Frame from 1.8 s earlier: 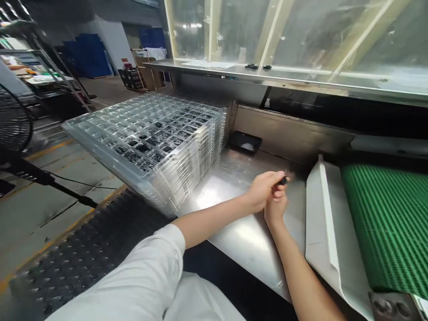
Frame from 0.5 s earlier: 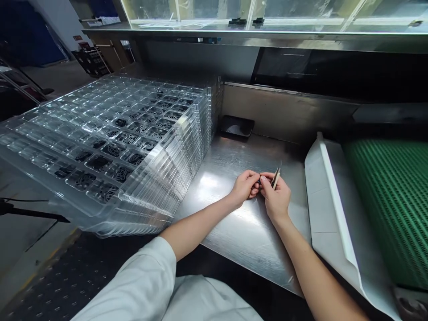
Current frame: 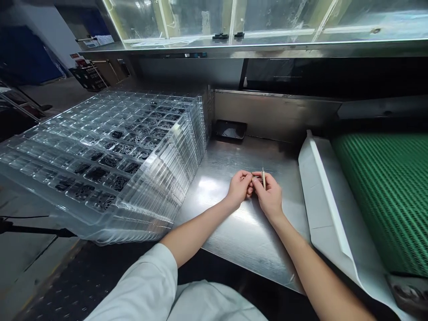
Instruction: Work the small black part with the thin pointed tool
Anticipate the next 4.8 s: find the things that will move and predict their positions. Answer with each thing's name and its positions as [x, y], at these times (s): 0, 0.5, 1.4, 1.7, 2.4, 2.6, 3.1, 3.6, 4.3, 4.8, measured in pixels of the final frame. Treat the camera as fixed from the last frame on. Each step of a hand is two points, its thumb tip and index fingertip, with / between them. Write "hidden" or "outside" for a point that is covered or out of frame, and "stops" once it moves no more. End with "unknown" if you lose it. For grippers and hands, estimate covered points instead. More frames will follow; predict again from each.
thin pointed tool with cream handle: [263, 179] [266, 177] [273, 176] [270, 177] [268, 178] [270, 176] [271, 176] [266, 173] [252, 178] [252, 176]
small black plastic part: [252, 181] [254, 179] [254, 182] [251, 183] [248, 183] [250, 182] [251, 181] [246, 175] [244, 172] [244, 172]
left hand: [255, 173]/[251, 178] [257, 176]/[251, 175] [258, 176]/[255, 177] [257, 175]/[256, 176] [253, 177]/[252, 176] [254, 177]/[253, 176] [255, 177]/[253, 176] [250, 171]/[248, 171] [245, 167]/[244, 167] [247, 167]/[245, 167]
right hand: [253, 178]/[253, 175] [256, 177]/[256, 180] [256, 177]/[259, 174] [255, 176]/[258, 175] [254, 178]/[256, 175] [255, 177]/[256, 175] [256, 177]/[257, 175] [261, 175]/[255, 177] [252, 179]/[254, 190] [253, 179]/[256, 190]

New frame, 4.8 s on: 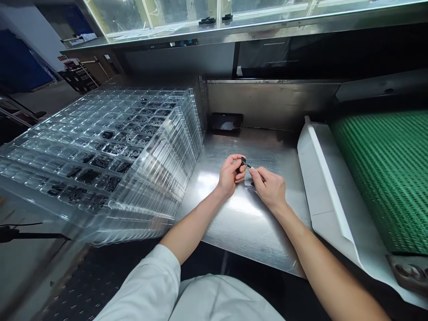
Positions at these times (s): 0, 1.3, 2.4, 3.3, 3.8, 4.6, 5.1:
thin pointed tool with cream handle: [250, 168] [250, 169] [263, 172] [258, 173] [250, 175] [245, 178] [246, 177]
small black plastic part: [242, 163] [242, 164] [253, 177] [235, 172] [238, 172] stops
left hand: [244, 158]/[242, 158] [244, 159]/[243, 159] [258, 168]/[250, 168] [236, 162]/[234, 163] [239, 165]/[238, 163] [240, 165]/[242, 163] [241, 164]/[243, 162]
right hand: [252, 170]/[256, 181] [252, 170]/[254, 181] [256, 170]/[258, 179] [251, 172]/[249, 171] [245, 176]/[243, 173] [241, 177]/[240, 174] [244, 178]/[241, 173]

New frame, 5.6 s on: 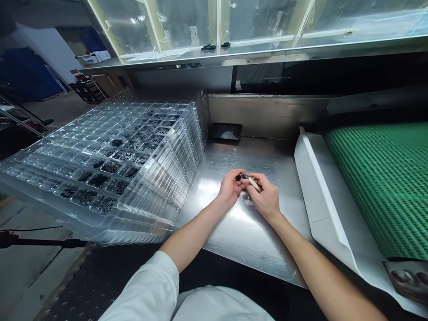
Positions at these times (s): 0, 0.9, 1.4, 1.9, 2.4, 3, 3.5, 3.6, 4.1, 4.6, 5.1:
thin pointed tool with cream handle: [253, 183] [257, 180] [255, 178] [259, 174] stops
small black plastic part: [239, 177] [250, 175] [248, 175] [248, 179] [248, 180] [248, 178] stops
left hand: [240, 171]/[242, 171] [251, 172]/[251, 172] [249, 170]/[250, 173] [252, 171]/[253, 174] stops

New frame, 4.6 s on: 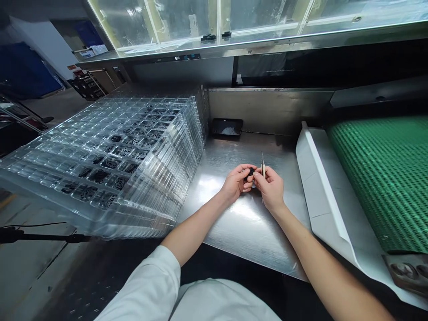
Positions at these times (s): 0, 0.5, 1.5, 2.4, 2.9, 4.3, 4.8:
thin pointed tool with cream handle: [263, 169] [262, 169] [250, 172] stops
small black plastic part: [251, 173] [250, 171] [244, 166] [241, 165] stops
left hand: [253, 168]/[254, 168] [253, 168]/[253, 168] [243, 163]/[246, 160] [240, 161]/[243, 159] stops

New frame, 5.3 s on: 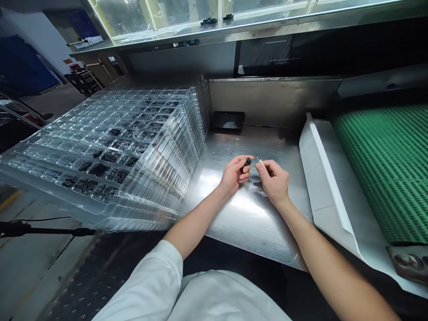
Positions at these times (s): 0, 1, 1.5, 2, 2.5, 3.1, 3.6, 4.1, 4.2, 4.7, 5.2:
thin pointed tool with cream handle: [260, 161] [273, 160] [266, 164] [266, 165] [270, 164] [262, 166] [262, 166] [262, 166] [262, 166] [260, 167] [255, 168]
small black plastic part: [247, 163] [261, 163] [254, 165] hidden hidden hidden hidden hidden hidden hidden hidden
left hand: [248, 159]/[251, 159] [256, 168]/[258, 161] [249, 160]/[252, 161] [255, 162]/[254, 167] [257, 162]/[252, 174] [191, 258]/[175, 270] [145, 93]/[150, 94] [159, 98]/[162, 94] [159, 98]/[162, 94] [148, 94]/[158, 95] [174, 93]/[179, 99]
right hand: [257, 165]/[256, 169] [263, 160]/[264, 165] [259, 163]/[258, 169] [258, 166]/[255, 172] [259, 166]/[260, 167] [254, 169]/[254, 169] [253, 168]/[255, 171] unknown

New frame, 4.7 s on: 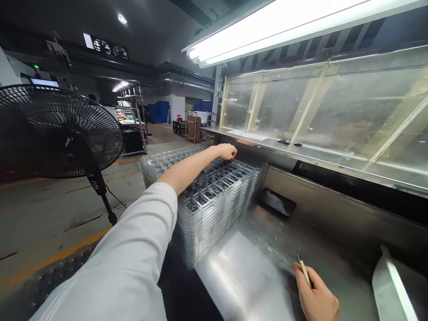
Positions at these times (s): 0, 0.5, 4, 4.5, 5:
thin pointed tool with cream handle: [304, 271] [298, 268] hidden hidden [295, 254]
left hand: [228, 158]/[232, 160] [248, 168]/[247, 171] unknown

